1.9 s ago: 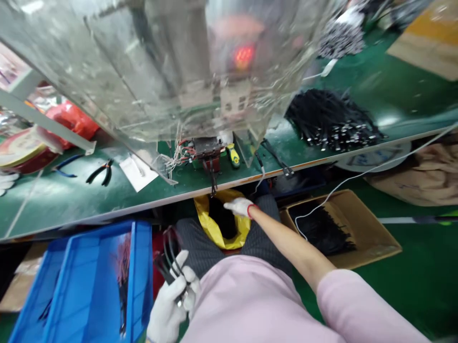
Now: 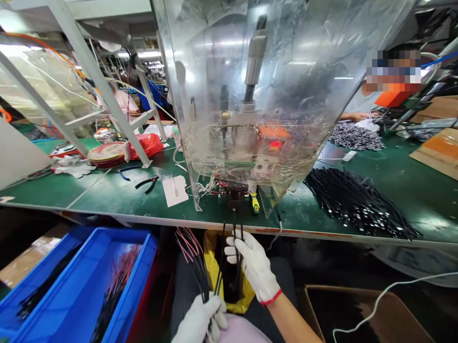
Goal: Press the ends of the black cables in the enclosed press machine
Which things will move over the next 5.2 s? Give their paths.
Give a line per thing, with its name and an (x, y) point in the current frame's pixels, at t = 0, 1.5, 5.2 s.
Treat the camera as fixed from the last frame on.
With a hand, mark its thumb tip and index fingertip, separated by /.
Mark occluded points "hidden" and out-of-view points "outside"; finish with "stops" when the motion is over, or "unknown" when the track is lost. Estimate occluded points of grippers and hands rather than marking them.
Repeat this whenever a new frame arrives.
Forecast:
small bunch of black cables with pink ends: (201, 276) (208, 268) (195, 289)
pair of black cables: (238, 250) (233, 223) hidden
left hand: (221, 290)/(223, 303) (219, 258)/(224, 259) (208, 310)/(201, 309)
right hand: (235, 239)/(235, 234) (231, 201)/(230, 211) (240, 239)/(242, 238)

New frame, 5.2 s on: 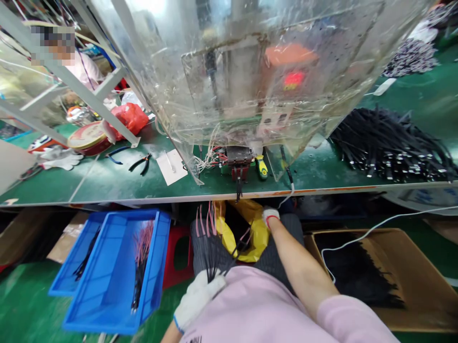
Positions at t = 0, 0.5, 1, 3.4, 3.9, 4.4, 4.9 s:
small bunch of black cables with pink ends: (210, 255) (217, 244) (188, 263) (190, 262) (125, 269) hidden hidden
yellow-handled scraper: (262, 167) (262, 167) (262, 167) (262, 167) (262, 167) (262, 167) (259, 157)
left hand: (224, 272)/(218, 269) (233, 255)/(233, 265) (208, 267)/(209, 264) (200, 285)/(199, 290) (128, 282)/(131, 286) (149, 220)/(152, 218) (173, 174)/(176, 181)
right hand: (249, 203)/(251, 202) (240, 217)/(234, 224) unknown

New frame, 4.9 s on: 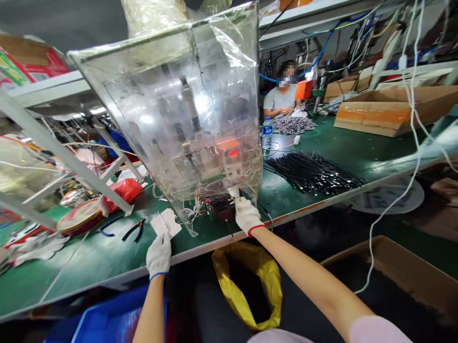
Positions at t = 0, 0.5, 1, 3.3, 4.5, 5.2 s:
yellow-handled scraper: (237, 200) (259, 227) (240, 205) (261, 218) (242, 212) (242, 212)
large pile of black cables: (313, 174) (313, 174) (313, 174) (313, 174) (321, 169) (276, 184)
left hand: (167, 233)/(170, 240) (167, 234)/(170, 242) (167, 235)/(170, 244) (164, 238)/(168, 245) (311, 184)/(302, 178) (285, 194)/(271, 184)
right hand: (240, 210)/(237, 202) (254, 231)/(257, 220) (234, 210)/(238, 200) (260, 216)/(258, 212) unknown

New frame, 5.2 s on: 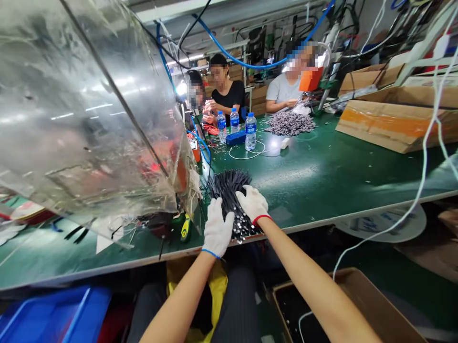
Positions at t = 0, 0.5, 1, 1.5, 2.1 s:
large pile of black cables: (233, 198) (220, 214) stops
pair of black cables: hidden hidden hidden (216, 202) (148, 271)
left hand: (231, 214)/(222, 199) (158, 326)/(168, 318) (144, 332)/(154, 324) (147, 307)/(159, 301) (149, 306)/(159, 311)
right hand: (238, 191)/(244, 187) (244, 192)/(243, 194) (237, 197)/(243, 200) (206, 193)/(216, 188) (139, 257)/(147, 258)

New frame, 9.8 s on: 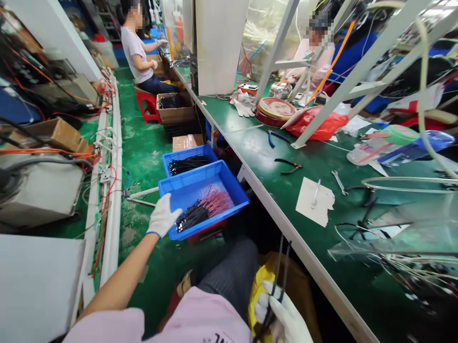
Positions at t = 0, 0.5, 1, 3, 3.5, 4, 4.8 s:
pair of black cables: (277, 288) (264, 282) (256, 277) hidden hidden outside outside
large bundle of black cables with pink ends: (203, 209) (204, 206) (201, 203) (287, 147) (283, 151) stops
left hand: (180, 209)/(170, 194) (200, 219)/(199, 198) (202, 221)/(195, 195) (286, 157)/(281, 139) unknown
right hand: (270, 292)/(266, 285) (256, 282)/(256, 277) (249, 276)/(249, 271) unknown

